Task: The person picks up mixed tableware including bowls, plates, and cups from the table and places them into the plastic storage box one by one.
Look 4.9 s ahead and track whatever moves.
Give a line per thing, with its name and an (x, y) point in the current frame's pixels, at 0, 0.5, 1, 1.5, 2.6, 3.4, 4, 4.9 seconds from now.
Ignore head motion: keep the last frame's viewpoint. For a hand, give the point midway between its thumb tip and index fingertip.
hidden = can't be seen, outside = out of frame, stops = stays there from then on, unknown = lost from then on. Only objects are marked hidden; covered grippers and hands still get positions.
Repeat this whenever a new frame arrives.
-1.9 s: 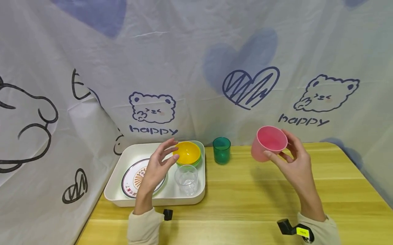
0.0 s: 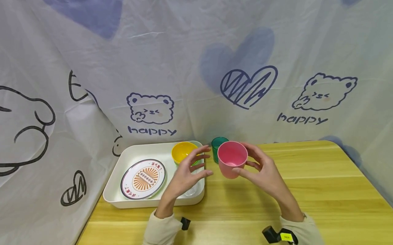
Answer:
pink plastic cup: (232, 159) (223, 165) (218, 170) (198, 169) (180, 173) (180, 172) (183, 176) (183, 176)
green translucent cup: (218, 148) (218, 148) (218, 148) (218, 148) (220, 151) (230, 153) (266, 146) (287, 149)
left hand: (208, 157) (212, 161) (213, 163) (197, 159) (181, 164) (181, 161) (173, 145) (181, 147)
right hand: (234, 154) (226, 159) (220, 163) (223, 155) (221, 146) (230, 149) (264, 144) (283, 145)

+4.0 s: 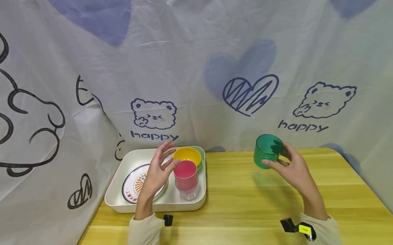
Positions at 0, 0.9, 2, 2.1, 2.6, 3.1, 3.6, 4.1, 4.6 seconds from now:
green translucent cup: (268, 151) (287, 154) (259, 160) (256, 162) (242, 167) (230, 172) (223, 176) (192, 160) hidden
left hand: (175, 149) (183, 152) (202, 159) (203, 160) (210, 163) (216, 165) (218, 168) (189, 155) unknown
right hand: (265, 150) (284, 151) (257, 157) (254, 158) (239, 164) (230, 170) (224, 172) (228, 166) unknown

